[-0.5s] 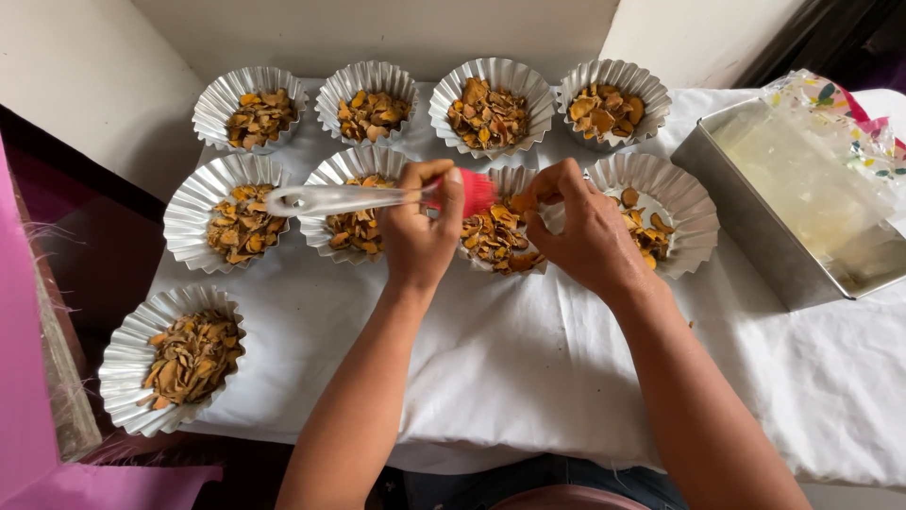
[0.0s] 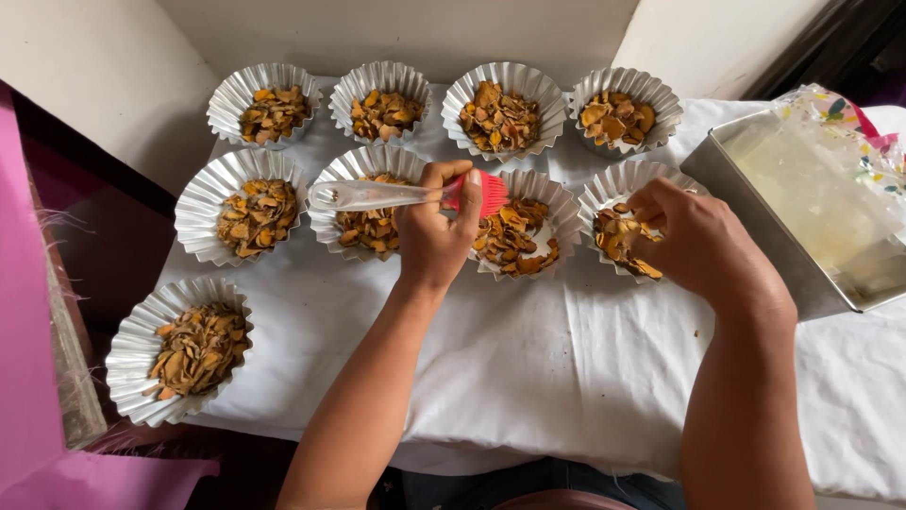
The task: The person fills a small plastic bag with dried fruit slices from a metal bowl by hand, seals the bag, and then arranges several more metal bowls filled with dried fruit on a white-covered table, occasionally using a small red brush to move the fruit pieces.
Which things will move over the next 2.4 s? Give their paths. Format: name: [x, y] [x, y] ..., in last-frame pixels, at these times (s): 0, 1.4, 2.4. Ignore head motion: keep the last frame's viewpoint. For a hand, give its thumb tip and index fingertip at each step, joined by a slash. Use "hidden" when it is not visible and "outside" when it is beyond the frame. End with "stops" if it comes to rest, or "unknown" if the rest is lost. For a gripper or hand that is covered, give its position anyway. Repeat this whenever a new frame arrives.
red silicone brush with clear handle: [408, 194] [405, 211] [416, 213]
right hand: [637, 240]/[636, 217] [531, 208]/[538, 197] [557, 219]/[554, 195]

